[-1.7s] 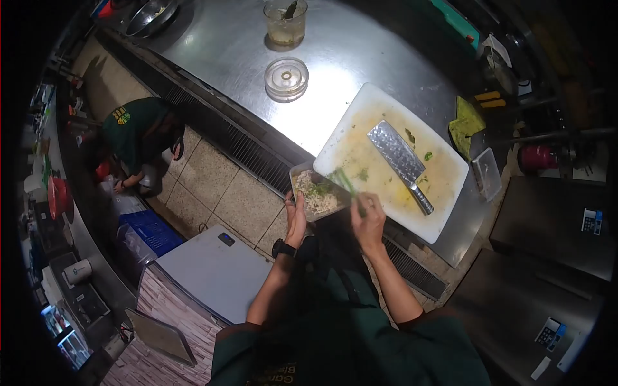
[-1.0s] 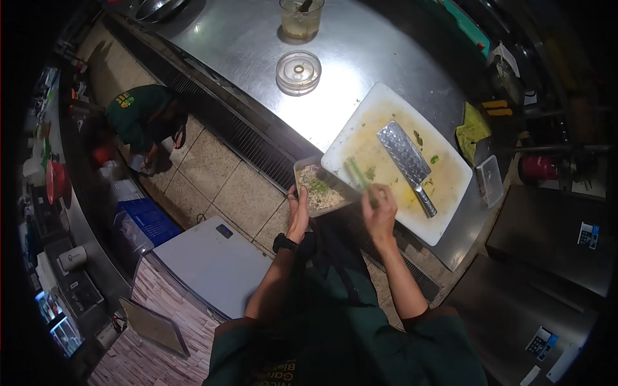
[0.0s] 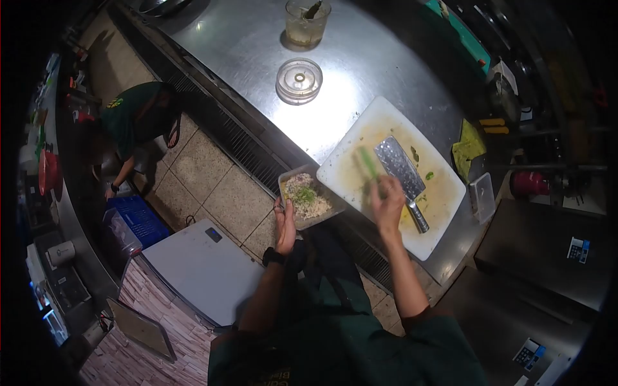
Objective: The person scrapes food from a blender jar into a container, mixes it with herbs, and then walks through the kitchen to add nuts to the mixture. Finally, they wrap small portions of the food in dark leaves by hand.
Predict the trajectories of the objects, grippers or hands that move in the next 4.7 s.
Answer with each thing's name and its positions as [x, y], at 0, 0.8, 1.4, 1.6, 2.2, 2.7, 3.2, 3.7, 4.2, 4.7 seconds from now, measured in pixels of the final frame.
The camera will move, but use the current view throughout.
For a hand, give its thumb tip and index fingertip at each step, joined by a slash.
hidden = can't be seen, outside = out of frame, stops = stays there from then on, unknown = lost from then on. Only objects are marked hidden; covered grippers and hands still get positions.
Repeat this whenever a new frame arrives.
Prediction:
clear plastic container of chopped food: [309, 197] [316, 202] [314, 200] [308, 196] [266, 212] [249, 221] [252, 225] [251, 225] [255, 228] [265, 224]
green spatula: [371, 169] [367, 193] [367, 158] [337, 182] [281, 216] [261, 244] [280, 240] [269, 237] [250, 224] [281, 257]
left hand: [287, 202]/[282, 197] [296, 204]/[289, 198] [290, 202]/[286, 197] [288, 198]/[279, 194] [245, 230]/[238, 220] [227, 245]/[224, 226] [224, 248]/[225, 230] [224, 248]/[221, 228] [225, 246]/[227, 222] [230, 240]/[230, 217]
right hand: [377, 183]/[379, 174] [371, 204]/[374, 197] [371, 171]/[374, 164] [350, 189]/[350, 181] [303, 223]/[299, 219] [288, 244]/[281, 240] [303, 247]/[304, 241] [295, 243]/[287, 235] [286, 236]/[264, 227] [311, 263]/[301, 256]

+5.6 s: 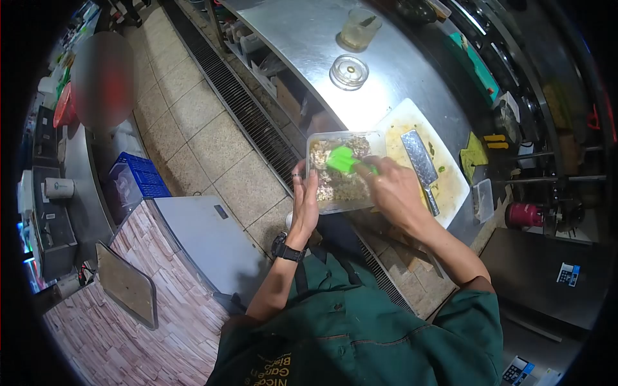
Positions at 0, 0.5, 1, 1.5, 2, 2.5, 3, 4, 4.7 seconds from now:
clear plastic container of chopped food: [345, 171] [335, 165] [341, 167] [349, 171] [352, 170] [364, 165] [368, 159] [365, 163] [359, 165]
green spatula: [349, 162] [360, 183] [370, 158] [361, 184] [376, 188] [392, 152] [408, 160] [366, 186] [380, 175]
left hand: [309, 170]/[306, 160] [300, 171]/[294, 159] [308, 171]/[303, 162] [315, 173]/[311, 161] [317, 171]/[314, 162] [331, 163]/[326, 155] [334, 152]/[328, 144] [334, 162]/[330, 152] [327, 156]/[323, 149]
right hand: [376, 181]/[367, 171] [385, 190]/[371, 184] [399, 176]/[383, 163] [387, 197]/[382, 194] [399, 202]/[392, 197] [408, 169]/[407, 165] [423, 177]/[418, 170] [389, 204]/[380, 193] [407, 176]/[396, 173]

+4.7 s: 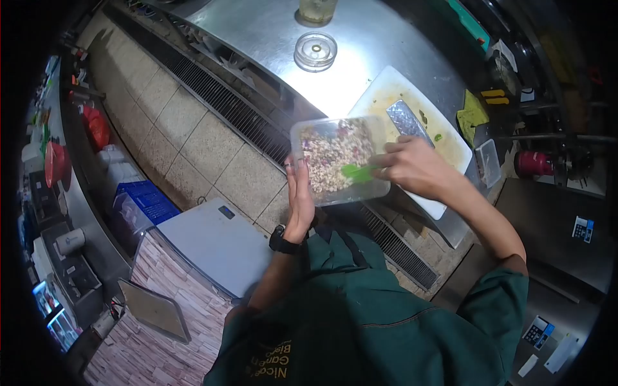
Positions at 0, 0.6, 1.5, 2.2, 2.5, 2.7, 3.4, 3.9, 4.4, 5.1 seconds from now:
clear plastic container of chopped food: [339, 160] [300, 172] [343, 173] [343, 172] [344, 172] [345, 172] [284, 239] [354, 352] [397, 385] outside
green spatula: [361, 173] [400, 141] [383, 150] [377, 151] [379, 154] [371, 166] [317, 241] [367, 355] outside outside
left hand: [299, 161]/[298, 149] [284, 196]/[262, 186] [320, 171]/[316, 166] [321, 171]/[315, 166] [321, 170]/[317, 167] [321, 170]/[317, 167] [274, 272]/[261, 260] [360, 367]/[344, 360] outside/[397, 383] outside
right hand: [391, 170]/[379, 166] [413, 157]/[412, 152] [395, 168]/[396, 156] [397, 167]/[393, 154] [396, 170]/[395, 157] [389, 180]/[387, 170] [338, 238]/[329, 235] [378, 350]/[370, 350] outside outside

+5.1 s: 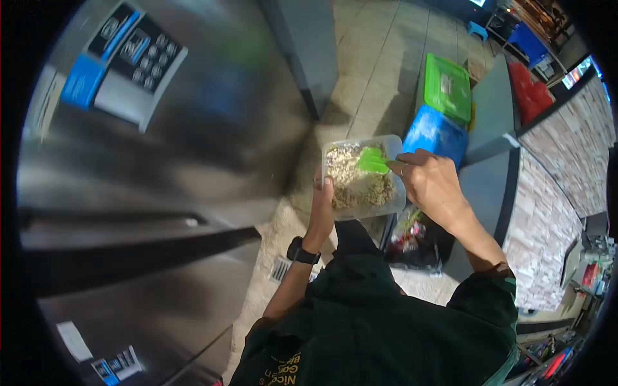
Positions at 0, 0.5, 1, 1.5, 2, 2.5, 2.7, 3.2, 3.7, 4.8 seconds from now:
clear plastic container of chopped food: [363, 178] [390, 29] outside outside outside [514, 18] [529, 31] [558, 60] [575, 93] [598, 147]
green spatula: [379, 162] [390, 30] outside outside outside [515, 14] [536, 26] [561, 61] [578, 92] [598, 148]
left hand: [325, 175]/[326, 165] [364, 22]/[368, 27] outside outside outside [510, 10]/[509, 15] [523, 21]/[522, 26] [557, 54]/[556, 59] [574, 87]/[573, 91] [598, 139]/[597, 143]
right hand: [406, 177]/[393, 164] [413, 38]/[402, 35] outside outside outside [517, 15]/[517, 16] [537, 27]/[537, 27] [561, 61]/[561, 62] [579, 94]/[579, 94] unknown

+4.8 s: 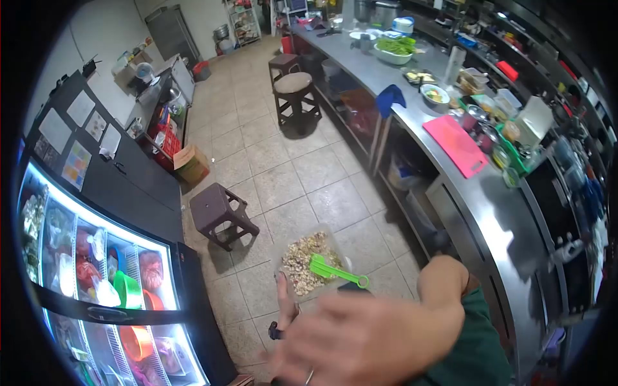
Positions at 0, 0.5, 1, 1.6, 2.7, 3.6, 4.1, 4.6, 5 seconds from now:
clear plastic container of chopped food: [311, 262] [292, 144] [298, 73] [304, 50] [309, 47] [304, 53] [296, 54] [277, 54] [292, 53]
green spatula: [334, 271] [307, 148] [307, 77] [312, 51] [316, 47] [312, 53] [305, 53] [283, 55] [298, 54]
left hand: [277, 277]/[289, 268] [267, 146]/[276, 148] [279, 69]/[285, 75] [291, 45]/[295, 51] [296, 41]/[298, 49] [290, 49]/[293, 56] [282, 52]/[286, 58] [264, 51]/[268, 58] [278, 49]/[282, 55]
right hand: [313, 352]/[290, 351] [344, 124]/[343, 122] [338, 50]/[340, 49] [354, 29]/[356, 29] [355, 33]/[356, 32] [355, 33]/[356, 32] [352, 27]/[355, 27] [341, 30]/[346, 30] [351, 28]/[355, 28]

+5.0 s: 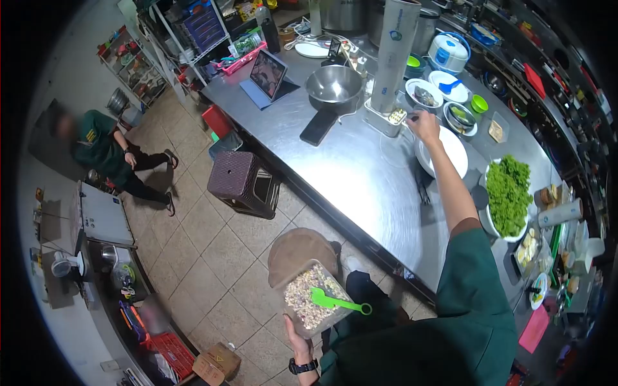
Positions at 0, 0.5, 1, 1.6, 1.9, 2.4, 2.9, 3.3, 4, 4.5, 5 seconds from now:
clear plastic container of chopped food: [315, 297] [322, 288] [330, 279] [313, 383] outside outside outside hidden hidden hidden hidden
green spatula: [337, 302] [345, 290] [353, 277] [319, 374] outside outside outside hidden hidden hidden hidden
right hand: [406, 120]/[412, 114] [398, 113]/[404, 111] [402, 100]/[407, 97] [338, 364]/[323, 369] outside outside unknown

